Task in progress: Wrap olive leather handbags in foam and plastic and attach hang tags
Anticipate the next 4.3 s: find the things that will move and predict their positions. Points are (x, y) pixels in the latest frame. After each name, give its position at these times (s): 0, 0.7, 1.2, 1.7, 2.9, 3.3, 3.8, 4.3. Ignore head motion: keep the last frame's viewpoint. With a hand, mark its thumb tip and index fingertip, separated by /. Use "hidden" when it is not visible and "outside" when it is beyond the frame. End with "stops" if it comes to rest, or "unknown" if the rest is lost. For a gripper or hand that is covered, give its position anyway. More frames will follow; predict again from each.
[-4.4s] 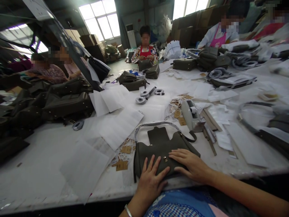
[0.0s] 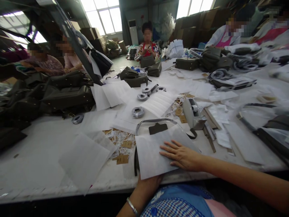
thin white foam sheet: (163, 152) (166, 148) (166, 147) (165, 147) (162, 140) (162, 141) (163, 142) (164, 144)
left hand: (162, 177)/(167, 168) (170, 164)/(172, 155) (165, 160)/(163, 146) (165, 160)/(165, 150) (158, 143)/(153, 136) (157, 144)/(153, 141) (157, 142)/(152, 141) (158, 143)/(154, 139)
right hand: (171, 166)/(159, 154) (170, 163)/(161, 150) (172, 160)/(165, 153) (171, 157)/(163, 150) (171, 140)/(167, 135) (170, 139)/(170, 137) (171, 139)/(173, 138) (169, 138)/(174, 140)

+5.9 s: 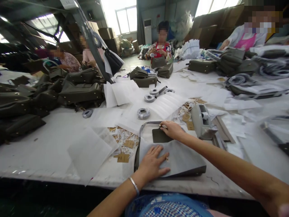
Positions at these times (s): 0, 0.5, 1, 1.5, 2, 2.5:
left hand: (169, 171)/(169, 154) (169, 171)/(168, 153) (169, 172)/(168, 153) (170, 171)/(168, 153) (169, 171)/(166, 156) (166, 174)/(170, 171)
right hand: (162, 127)/(162, 126) (167, 158)/(168, 160) (161, 122)/(160, 122) (164, 134)/(160, 129) (174, 156)/(164, 155) (173, 159)/(163, 157)

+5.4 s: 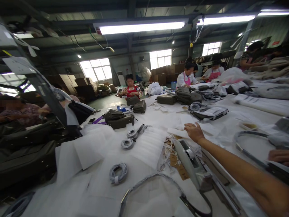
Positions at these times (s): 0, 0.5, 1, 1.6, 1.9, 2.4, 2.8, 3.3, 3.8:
white foam strip: (179, 133) (177, 125) outside outside outside outside outside outside outside
right hand: (185, 131)/(182, 131) (188, 126)/(185, 125) outside/(162, 208) outside outside outside outside outside outside

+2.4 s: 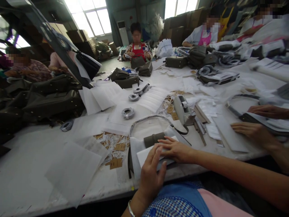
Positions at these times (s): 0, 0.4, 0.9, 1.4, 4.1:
right hand: (167, 158)/(156, 155) (177, 152)/(168, 148) (174, 154)/(172, 153) (188, 152)/(187, 153) outside

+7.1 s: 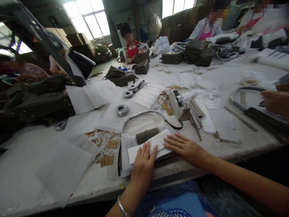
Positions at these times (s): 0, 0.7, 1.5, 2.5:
white foam strip: (149, 146) (149, 149) (145, 148) (142, 147)
white foam tube: (159, 159) (162, 157) (166, 154) (163, 153)
left hand: (149, 160)/(156, 146) (153, 157)/(163, 146) (153, 159)/(159, 148) (149, 156)/(153, 145)
right hand: (175, 150)/(162, 145) (187, 150)/(185, 138) (178, 152)/(176, 140) (210, 123)/(209, 124)

